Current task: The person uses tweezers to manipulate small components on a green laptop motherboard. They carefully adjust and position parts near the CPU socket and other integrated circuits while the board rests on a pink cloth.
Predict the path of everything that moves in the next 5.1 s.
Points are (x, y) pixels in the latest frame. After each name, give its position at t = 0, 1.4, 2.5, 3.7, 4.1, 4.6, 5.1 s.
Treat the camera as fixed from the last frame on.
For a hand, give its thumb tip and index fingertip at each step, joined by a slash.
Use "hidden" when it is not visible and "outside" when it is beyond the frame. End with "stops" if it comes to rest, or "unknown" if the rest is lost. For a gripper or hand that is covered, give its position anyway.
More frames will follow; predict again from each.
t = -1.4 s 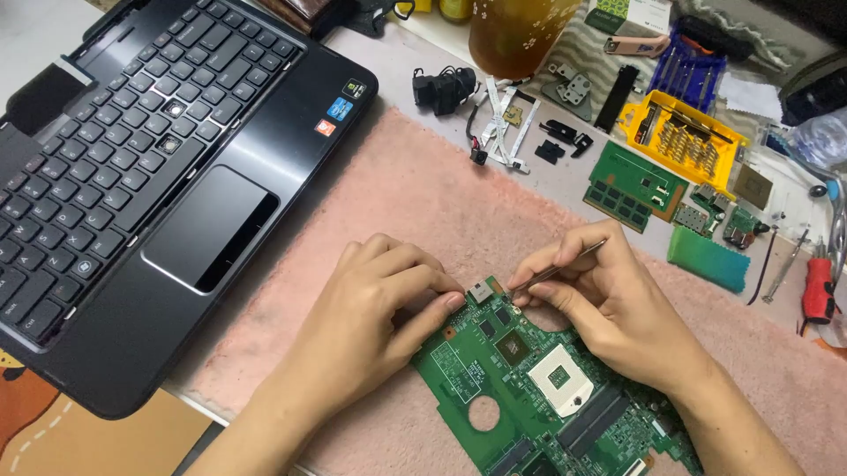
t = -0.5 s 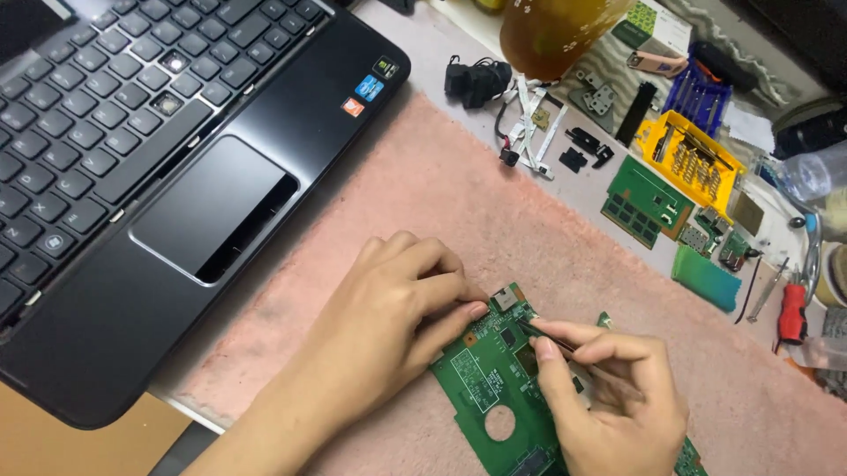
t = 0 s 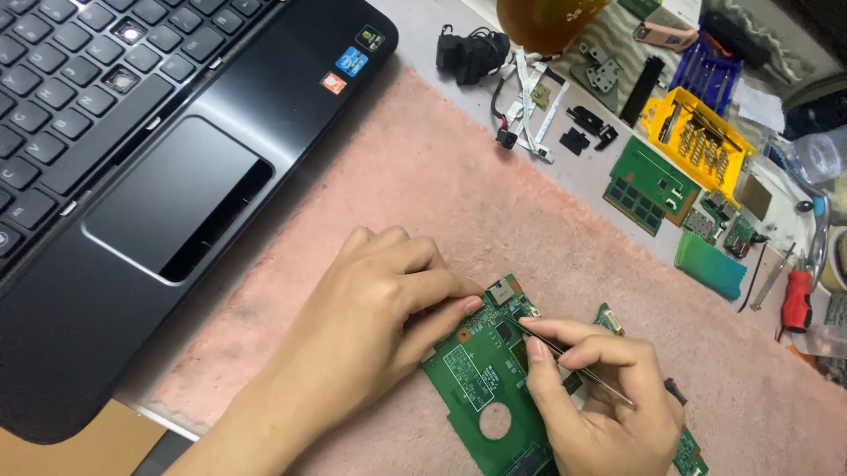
green laptop motherboard: (524, 403) (522, 408) (521, 408) (521, 410) (521, 409) (537, 415) (561, 435)
metal tweezers: (572, 360) (561, 363) (556, 364) (555, 364) (567, 368) (593, 341) (590, 335)
right hand: (540, 332)/(566, 361) (525, 334)/(548, 362) (522, 336)/(538, 365) (523, 335)/(541, 362) (529, 336)/(558, 367) (552, 334)/(600, 334) (559, 334)/(581, 328)

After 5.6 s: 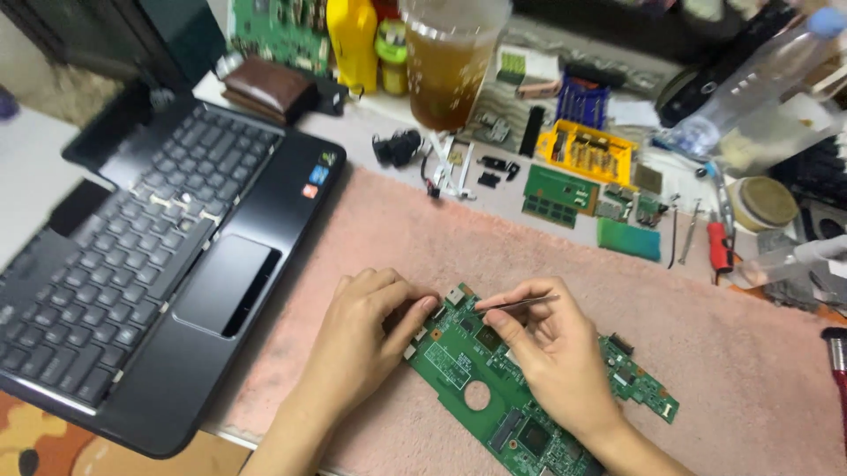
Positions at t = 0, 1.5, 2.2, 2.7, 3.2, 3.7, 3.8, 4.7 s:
green laptop motherboard: (519, 391) (533, 364) (521, 266) (517, 274) (509, 271) stops
metal tweezers: (517, 304) (820, 285) (637, 469) (605, 434) (598, 443) (597, 448) (595, 445) (590, 444)
left hand: (435, 305)/(435, 306) (428, 290)/(437, 328) (450, 359)/(444, 341) (455, 374)/(448, 350) (461, 387)/(438, 361) (463, 388)/(438, 361) (463, 387)/(437, 362) (448, 370)/(440, 358)
right hand: (489, 317)/(502, 303) (767, 280)/(802, 259) (588, 464)/(622, 470) (573, 436)/(608, 431) (558, 439)/(585, 434) (556, 434)/(576, 435) (555, 433)/(576, 432) (549, 433)/(570, 430)

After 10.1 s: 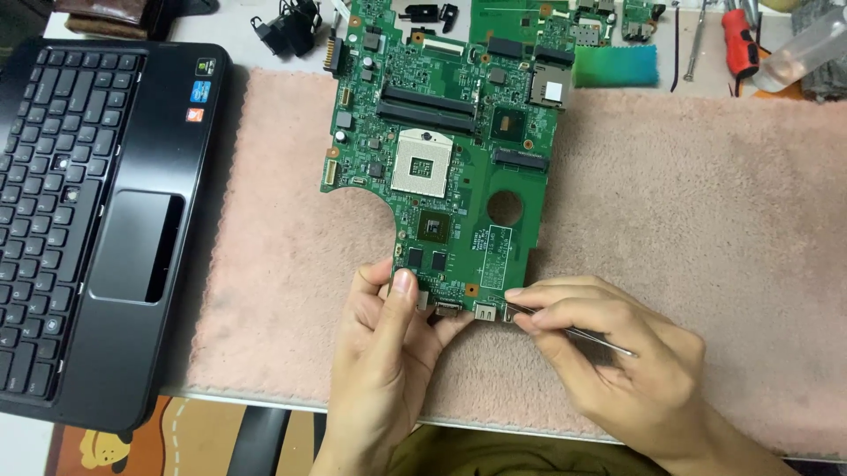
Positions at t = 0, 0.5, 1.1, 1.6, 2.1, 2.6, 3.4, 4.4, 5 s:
green laptop motherboard: (457, 147) (458, 147) (458, 150) (459, 149) (462, 151) (461, 150) (463, 150) (462, 149) (490, 158)
left hand: (404, 281)/(397, 268) (405, 282)/(400, 271) (404, 282)/(401, 271) (407, 283)/(401, 271) (410, 284)/(404, 272) (407, 283)/(401, 271) (408, 283)/(402, 271) (407, 281)/(401, 270) (430, 291)/(424, 281)

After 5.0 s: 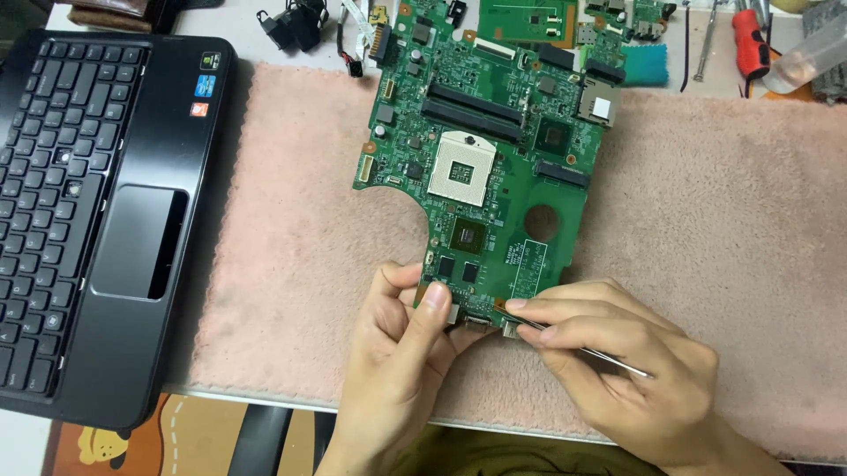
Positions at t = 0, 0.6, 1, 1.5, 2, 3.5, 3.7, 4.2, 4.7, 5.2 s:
green laptop motherboard: (499, 157) (499, 158) (502, 158) (503, 158) (503, 158) (510, 160) stops

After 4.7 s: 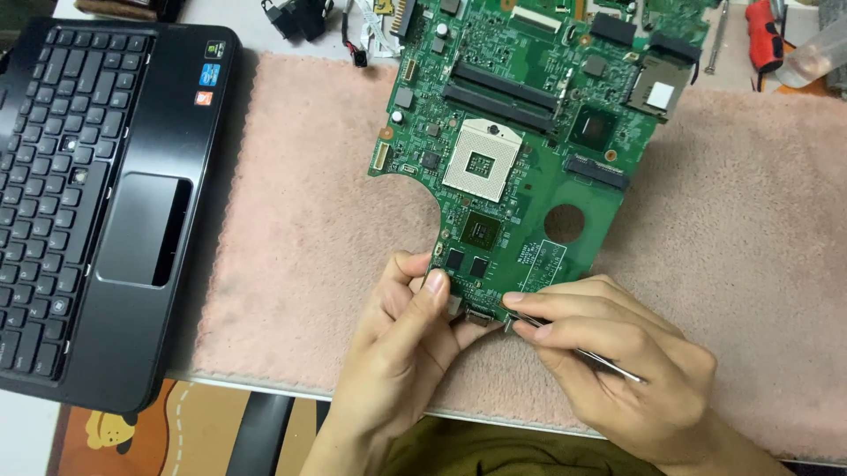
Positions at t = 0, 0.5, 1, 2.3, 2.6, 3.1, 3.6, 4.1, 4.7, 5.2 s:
green laptop motherboard: (525, 151) (521, 153) (518, 154) (532, 162) (507, 163) (512, 166) (520, 169) stops
left hand: (440, 281)/(446, 264) (440, 282)/(441, 268) (441, 282)/(445, 271) (453, 296)/(463, 234) (453, 308)/(452, 244) (452, 310)/(463, 243) stops
right hand: (519, 329)/(538, 327) (518, 331)/(535, 327) (517, 334)/(534, 327) (531, 330)/(545, 324) (533, 339)/(544, 333) (526, 330)/(543, 331) stops

